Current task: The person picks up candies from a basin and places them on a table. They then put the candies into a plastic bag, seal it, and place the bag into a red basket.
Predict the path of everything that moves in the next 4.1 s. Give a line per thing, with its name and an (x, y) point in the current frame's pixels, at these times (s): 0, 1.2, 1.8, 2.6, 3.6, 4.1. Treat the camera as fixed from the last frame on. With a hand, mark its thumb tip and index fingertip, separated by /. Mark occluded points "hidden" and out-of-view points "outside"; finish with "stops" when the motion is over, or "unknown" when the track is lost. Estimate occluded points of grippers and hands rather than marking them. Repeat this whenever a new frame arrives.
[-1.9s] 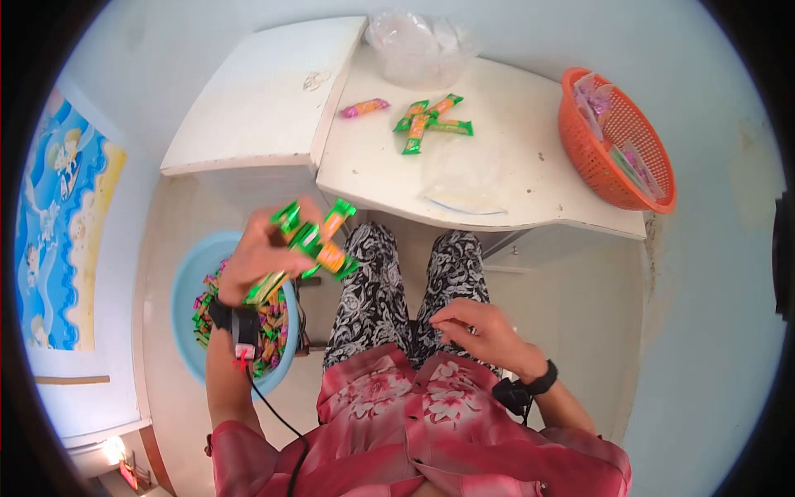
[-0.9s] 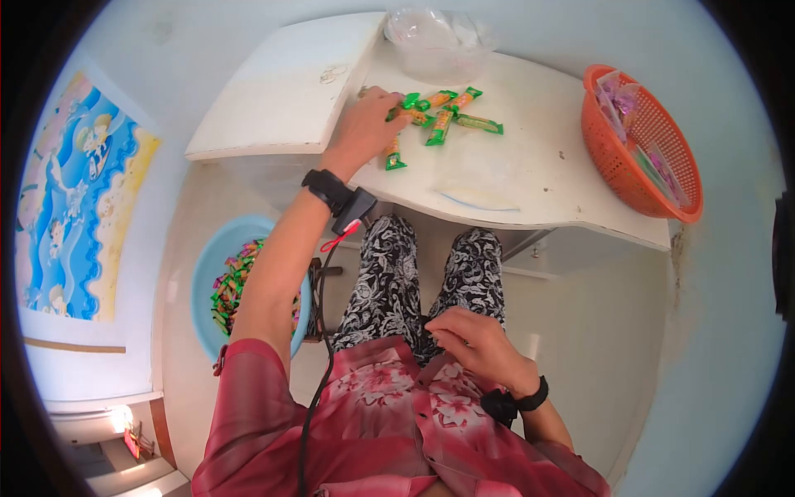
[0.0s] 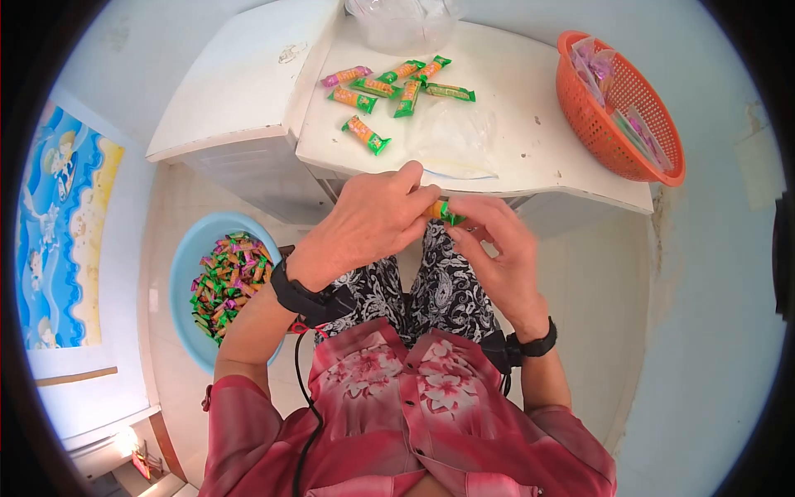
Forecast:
clear zip bag: (453, 140) (461, 135) (469, 151) (457, 155) (463, 154) (472, 151)
green and orange wrapped candy: (439, 211) (466, 188) (457, 154) (420, 144) (434, 152) (434, 146)
green and orange wrapped candy: (365, 134) (365, 134) (365, 134) (365, 134) (361, 126) (474, 201)
left hand: (418, 218)/(434, 194) (428, 162)/(423, 146) (460, 189)/(464, 180) (436, 191)/(446, 179) (352, 144)/(348, 108) (442, 209)/(476, 153)
right hand: (453, 234)/(452, 201) (476, 217)/(483, 202) (469, 183)/(473, 168) (461, 192)/(449, 155) (501, 192)/(500, 190) (487, 230)/(493, 202)

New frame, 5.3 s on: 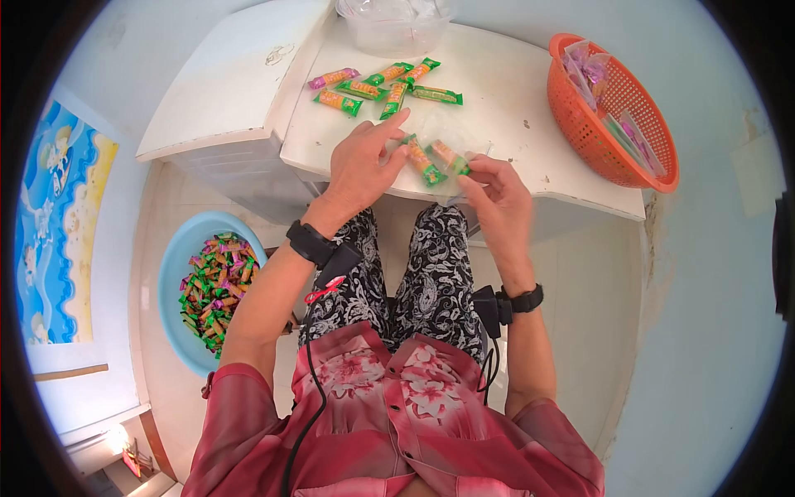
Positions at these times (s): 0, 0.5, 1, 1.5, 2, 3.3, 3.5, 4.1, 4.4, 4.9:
green and orange wrapped candy: (422, 162) (422, 160) (436, 174) (432, 177) (419, 168) hidden hidden hidden (407, 160) (408, 154)
green and orange wrapped candy: (448, 158) (435, 150) (444, 158) (443, 166) hidden hidden hidden (425, 153) (422, 144) (426, 145)
green and orange wrapped candy: (436, 94) (436, 94) (436, 94) (436, 94) (436, 94) (483, 203) (478, 196) (446, 154) (446, 152) (443, 141)
left hand: (403, 152)/(405, 111) (399, 153)/(404, 102) (433, 161)/(446, 139) (428, 163)/(443, 157) (406, 158)/(426, 154) (438, 179)/(440, 168) (438, 172)/(438, 165) (421, 151)/(425, 129) (399, 133)/(401, 109) (397, 122)/(396, 97)
right hand: (462, 179)/(469, 165) (466, 174)/(466, 163) (476, 189)/(471, 178) (467, 150)/(482, 151) (463, 144)/(478, 144) (493, 223)/(498, 202) (487, 217)/(492, 197) (451, 186)/(465, 169) (462, 187)/(471, 172) (473, 186)/(472, 171)

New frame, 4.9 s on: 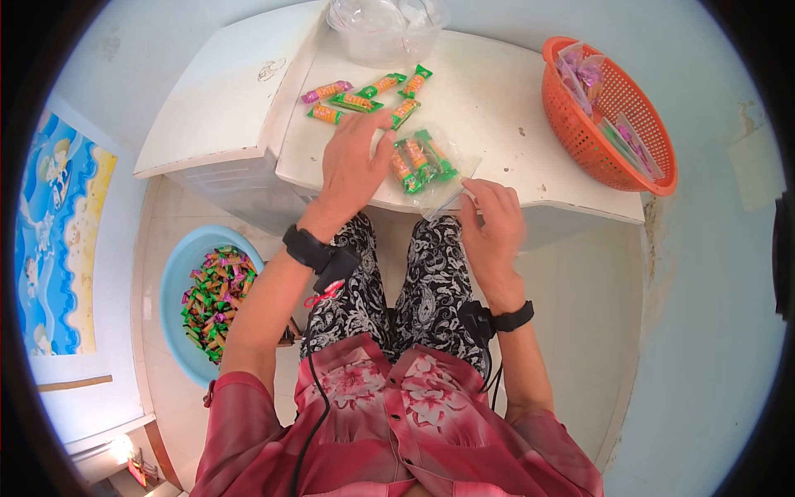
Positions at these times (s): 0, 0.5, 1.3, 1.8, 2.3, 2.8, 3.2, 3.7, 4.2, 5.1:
clear zip bag: (431, 166) (431, 166) (449, 171) (462, 167) (449, 157) (443, 168) (443, 164) (437, 157) stops
green and orange wrapped candy: (402, 168) (401, 166) hidden hidden hidden (413, 178) (415, 177) (416, 176) (424, 178) (424, 178)
green and orange wrapped candy: (404, 113) (400, 105) (506, 210) (488, 199) (473, 165) (463, 154) (458, 149) (445, 140) (438, 133) (433, 133)
left hand: (390, 136)/(388, 110) (391, 115)/(389, 87) (455, 203)/(468, 156) (447, 175)/(466, 149) (455, 177)/(479, 148) (417, 135)/(413, 101) (415, 132)/(421, 96) (411, 135)/(423, 99) (416, 134)/(421, 106) (401, 106)/(395, 95)
right hand: (468, 198)/(466, 184) (481, 212)/(477, 198) (510, 234)/(519, 216) (489, 216)/(498, 197) (463, 180)/(482, 172) (480, 192)/(485, 183) (473, 190)/(481, 173) (464, 179)/(470, 161) (461, 172)/(459, 156) (490, 134)/(485, 119)

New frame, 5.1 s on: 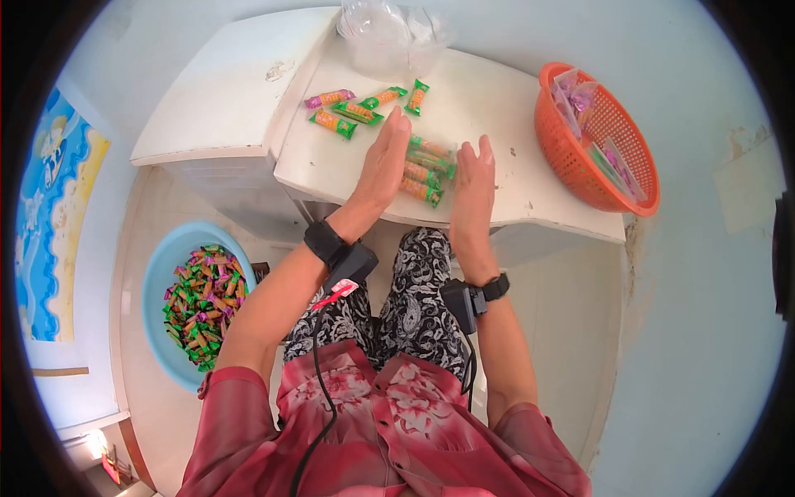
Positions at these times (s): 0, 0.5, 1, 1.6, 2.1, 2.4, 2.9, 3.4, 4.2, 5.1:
clear zip bag: (430, 173) (423, 173) (425, 173) (430, 152) (429, 163) stops
green and orange wrapped candy: (419, 190) (417, 191) (414, 190) (408, 156) (404, 149) stops
green and orange wrapped candy: (421, 174) (421, 176) (418, 176) (416, 150) stops
green and orange wrapped candy: (429, 162) (424, 161) (425, 162) (425, 144) (436, 154) stops
green and orange wrapped candy: (431, 148) (425, 148) (425, 148) (437, 138) (451, 154) stops
green and orange wrapped candy: (333, 123) (333, 123) (333, 123) (333, 123) (333, 123) (333, 123) (338, 129) (380, 177) (434, 233) (436, 239)
left hand: (404, 119)/(397, 108) (406, 128)/(400, 112) (409, 198)/(411, 140) (399, 173)/(413, 139) (390, 187)/(404, 175) (376, 182)/(383, 162) (324, 134)/(333, 116) (360, 184)/(376, 165) (394, 193)/(404, 178) (396, 184)/(398, 179)
right hand: (485, 152)/(480, 138) (471, 147)/(463, 132) (460, 165)/(448, 136) (472, 177)/(474, 165) (457, 208)/(459, 205) (456, 211)/(460, 204) (462, 214)/(466, 201) (457, 222)/(463, 199) (440, 259)/(453, 235) (450, 264)/(455, 244)

